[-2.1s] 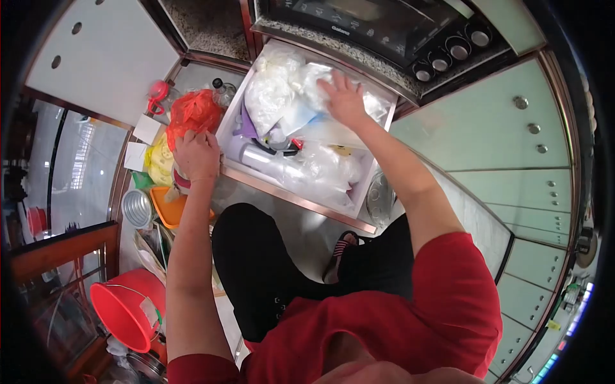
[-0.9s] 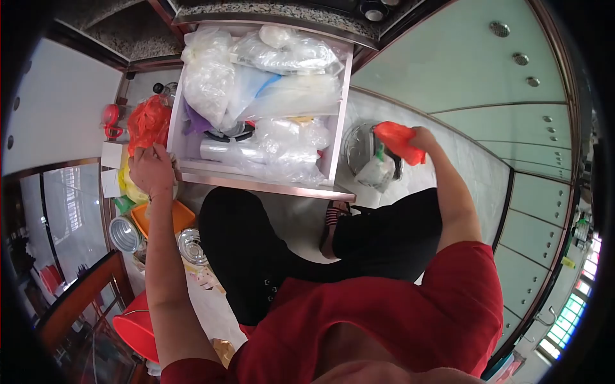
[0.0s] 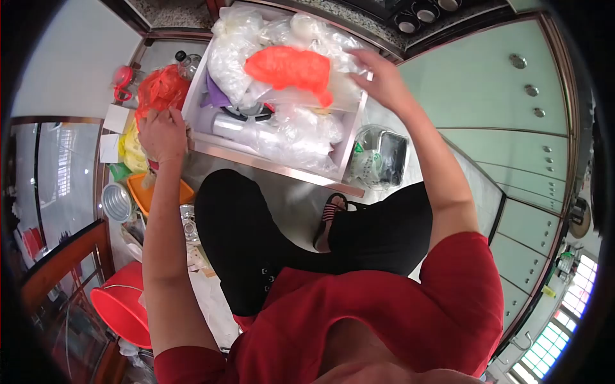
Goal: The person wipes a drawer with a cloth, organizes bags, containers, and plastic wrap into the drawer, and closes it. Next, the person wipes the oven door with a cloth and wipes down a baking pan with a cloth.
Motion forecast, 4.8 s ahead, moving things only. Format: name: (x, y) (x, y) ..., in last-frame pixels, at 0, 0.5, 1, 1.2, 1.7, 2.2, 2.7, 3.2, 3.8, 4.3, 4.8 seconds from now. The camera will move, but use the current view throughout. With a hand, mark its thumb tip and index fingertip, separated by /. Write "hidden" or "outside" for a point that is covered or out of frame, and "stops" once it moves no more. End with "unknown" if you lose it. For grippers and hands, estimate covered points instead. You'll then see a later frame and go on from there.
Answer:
white and green glove packet: (365, 164) (375, 161) (354, 68) (342, 72) (349, 79) stops
wrapped stack of foil trays: (392, 158) (392, 158) (392, 158) (392, 158) (392, 158) (404, 143) (305, 50) (283, 41) stops
round wire rack: (368, 149) (368, 149) (368, 149) (368, 149) (368, 149) (368, 149) (368, 149) (368, 149) (368, 149) (442, 138) (461, 123)
roll of plastic wrap: (248, 133) (248, 133) (248, 133) (248, 133) (248, 133) (248, 133) (248, 133) (248, 133) (248, 133) (262, 133) (279, 133)
beige cleaning cloth: hidden hidden hidden hidden hidden hidden hidden hidden hidden (197, 115) (231, 120)
left hand: (173, 110)/(168, 116) (173, 110)/(168, 118) (172, 111)/(167, 118) (173, 110)/(169, 117) (173, 109)/(169, 117) (172, 109)/(169, 116) (172, 111)/(169, 117) (172, 109)/(168, 115) (177, 108)/(172, 114) (242, 125)/(245, 125) (264, 131)/(262, 129)
right hand: (353, 75)/(349, 50) (379, 166)/(375, 152) (348, 98)/(362, 68) (331, 99)/(332, 88) (409, 145)/(413, 141) (421, 138)/(421, 134) (341, 21)/(343, 6) (382, 54)/(381, 41) (402, 165)/(406, 160) (464, 151)/(470, 133) (489, 159)/(502, 141)

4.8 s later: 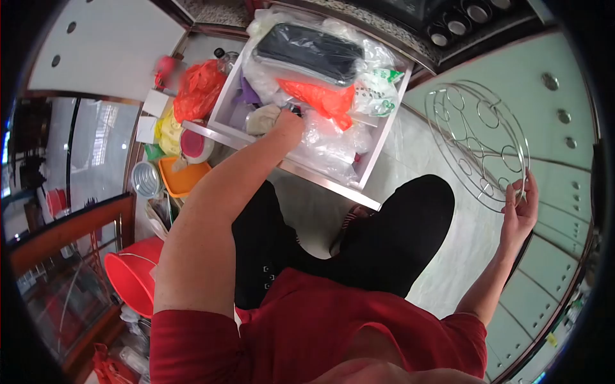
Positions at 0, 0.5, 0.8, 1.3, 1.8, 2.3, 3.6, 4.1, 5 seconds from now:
round wire rack: (478, 144) (421, 175) (410, 169) (372, 164) (328, 144) (333, 130) (331, 132) (326, 130) (325, 146)
roll of plastic wrap: (305, 136) (323, 138) (313, 140) (292, 86) (301, 98) (289, 101) (289, 101) (289, 101) (296, 116)
beige cleaning cloth: (262, 119) (243, 114) (234, 118) (225, 137) (236, 143) (257, 173) (234, 160) (231, 158) (228, 156)
crumpled clear plastic bags: (331, 141) (325, 119) (318, 117) (293, 125) hidden hidden hidden hidden (300, 102)
left hand: (293, 133)/(292, 131) (280, 135)/(292, 117) (270, 136)/(284, 115) (249, 114)/(257, 81) (258, 120)/(270, 87) (289, 153)/(286, 131) (286, 158)/(273, 157) stops
right hand: (511, 188)/(527, 170) (474, 161)/(461, 155) (461, 152)/(446, 159) (426, 142)/(414, 158) (382, 152)/(365, 158) (382, 133)/(375, 137) (386, 137)/(385, 129) (379, 133)/(378, 130) (339, 120)/(351, 99)

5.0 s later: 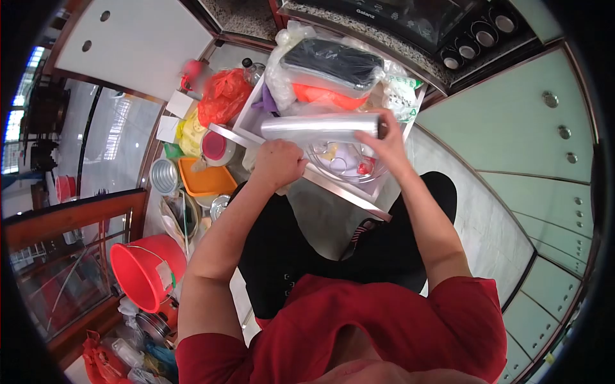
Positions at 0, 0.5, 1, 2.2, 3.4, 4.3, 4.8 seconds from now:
wrapped stack of foil trays: (332, 64) (332, 64) (332, 64) (267, 79) (232, 63) (267, 77) (200, 97)
round wire rack: (344, 156) (371, 156) (362, 153) (349, 155) stops
roll of plastic wrap: (321, 127) (435, 119) (441, 120) (388, 142) (357, 136) stops
beige cleaning cloth: (253, 159) (322, 149) (330, 144) (235, 143) (230, 118) (291, 125) (241, 142)
knotted clear bag of white items: (280, 72) (280, 72) (280, 72) (280, 72) (280, 72) (280, 72) (299, 52)
left hand: (305, 163)/(295, 163) (362, 168)/(377, 145) (369, 171)/(377, 133) (250, 107)/(241, 101) (232, 85)/(227, 87) (290, 93)/(282, 97) (219, 116)/(221, 107)
right hand: (358, 133)/(370, 115) (498, 149)/(492, 142) (497, 161)/(489, 154) (449, 134)/(443, 123) (280, 111)/(276, 111) (286, 125)/(279, 123) (301, 68)/(287, 57)

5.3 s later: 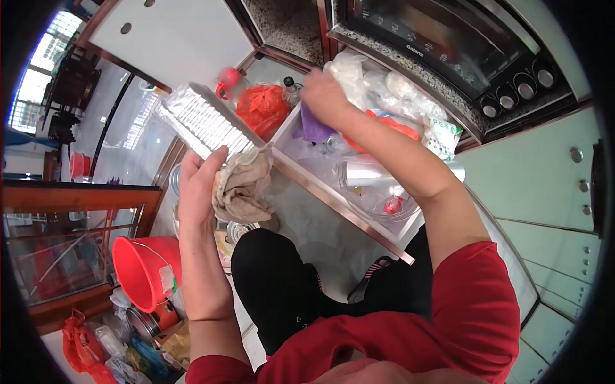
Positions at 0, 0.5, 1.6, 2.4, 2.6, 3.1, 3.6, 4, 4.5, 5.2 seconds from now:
wrapped stack of foil trays: (205, 124) (308, 88) (329, 128) (313, 128) stops
roll of plastic wrap: (384, 174) (384, 174) (384, 174) (384, 174) (384, 174) (394, 163) (329, 159) (346, 159) (359, 179) (367, 169)
beige cleaning cloth: (243, 186) (324, 149) (285, 149) (331, 149) (330, 160) (320, 148) (280, 154) (277, 155) (325, 160) (282, 158)
knotted clear bag of white items: (348, 77) (348, 77) (354, 75) (351, 85) (360, 90) stops
flat purple plastic piece: (313, 123) hidden (319, 93) stops
left hand: (222, 150)/(227, 138) (324, 115)/(318, 104) (325, 149)/(299, 117) (330, 146)/(327, 137) (325, 154)/(323, 153) (306, 141)/(305, 135) (315, 147)/(313, 139) (312, 146)/(311, 137) (313, 146)/(314, 132) (324, 151)/(323, 144)
right hand: (311, 100)/(309, 91) (337, 106)/(338, 106) (355, 97)/(350, 82) (359, 127)/(350, 107) (405, 155)/(395, 122) (428, 202)/(430, 164) (344, 172)/(349, 154) (382, 191)/(381, 158) (411, 177)/(393, 160) (429, 159)/(430, 137)

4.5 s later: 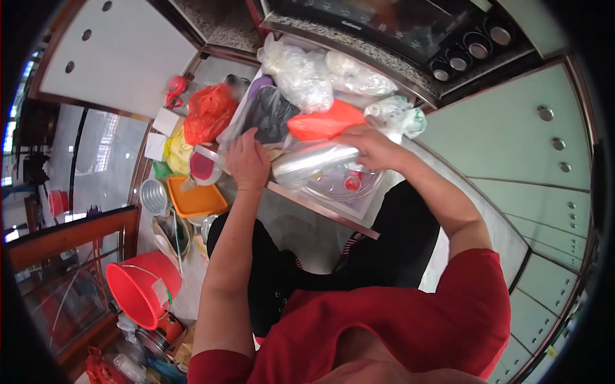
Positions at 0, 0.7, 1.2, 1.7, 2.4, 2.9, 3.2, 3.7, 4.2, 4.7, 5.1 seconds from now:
folded red plastic bag: (326, 122) (326, 122) (332, 123) (338, 124) (316, 129) stops
white and green glove packet: (397, 117) (397, 117) (401, 127) (352, 180) stops
wrapped stack of foil trays: (268, 114) (268, 114) (268, 114) (268, 114) (268, 114) (268, 114) (268, 114) (268, 114) (220, 142) (240, 145) (245, 144)
roll of plastic wrap: (315, 161) (321, 150) (334, 152) stops
beige cleaning cloth: (271, 154) (230, 160) (258, 133) (256, 141) (270, 170) (271, 183) (252, 204) (270, 211) (208, 173) (240, 172) (240, 170)
knotted clear bag of white items: (299, 75) (299, 75) (299, 75) (299, 75) (299, 75) (299, 75) (299, 75) (289, 84) (291, 76) (282, 88) (288, 87)
clear bag of disposable lids: (358, 75) (358, 75) (358, 75) (358, 75) (341, 76) (366, 85) (365, 83) (359, 83) stops
left hand: (257, 142)/(255, 129) (270, 144)/(267, 138) (307, 131)/(312, 106) (312, 144)/(311, 116) (319, 180)/(326, 159) (321, 182)/(321, 162) (297, 182)/(293, 159) (263, 182)/(243, 173) (246, 138)/(228, 117) (242, 145)/(240, 122) (242, 145)/(243, 125)
right hand: (361, 155)/(339, 142) (374, 135)/(371, 113) (414, 135)/(408, 116) (365, 205)/(348, 188) (351, 102)/(349, 88) (323, 88)/(324, 66) (321, 89)/(321, 68) (281, 77)/(271, 69) (275, 88)/(265, 75) (280, 85)/(277, 74) (283, 119)/(289, 92)

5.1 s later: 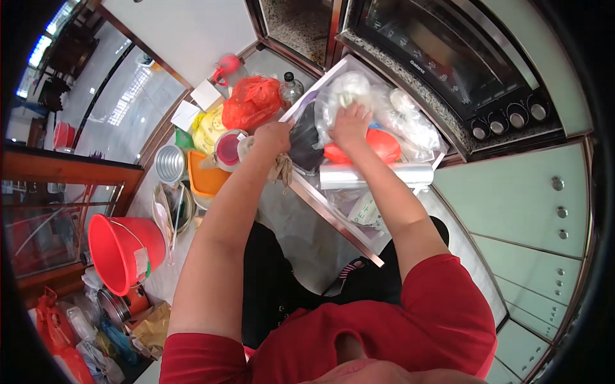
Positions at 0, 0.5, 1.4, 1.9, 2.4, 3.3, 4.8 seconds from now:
beige cleaning cloth: (274, 165) (277, 164) (304, 128) (305, 129) (302, 124) (281, 128) (190, 253)
white drawer with green front: (311, 200) (311, 200) (311, 200) (311, 200) (311, 200) (303, 191) (382, 88)
clear bag of disposable lids: (410, 122) (409, 116) (382, 111) (389, 115) (400, 123) (400, 123) hidden
left hand: (285, 142)/(290, 124) (300, 153)/(289, 123) (327, 108)/(325, 77) (352, 133)/(356, 106) (350, 131)/(354, 106) (301, 99)/(301, 85) (182, 240)/(178, 222)
right hand: (330, 131)/(342, 107) (394, 132)/(404, 102) (378, 129)/(383, 102) (376, 136)/(389, 108) (371, 186)/(376, 158) (342, 241)/(335, 211) (421, 123)/(426, 93)

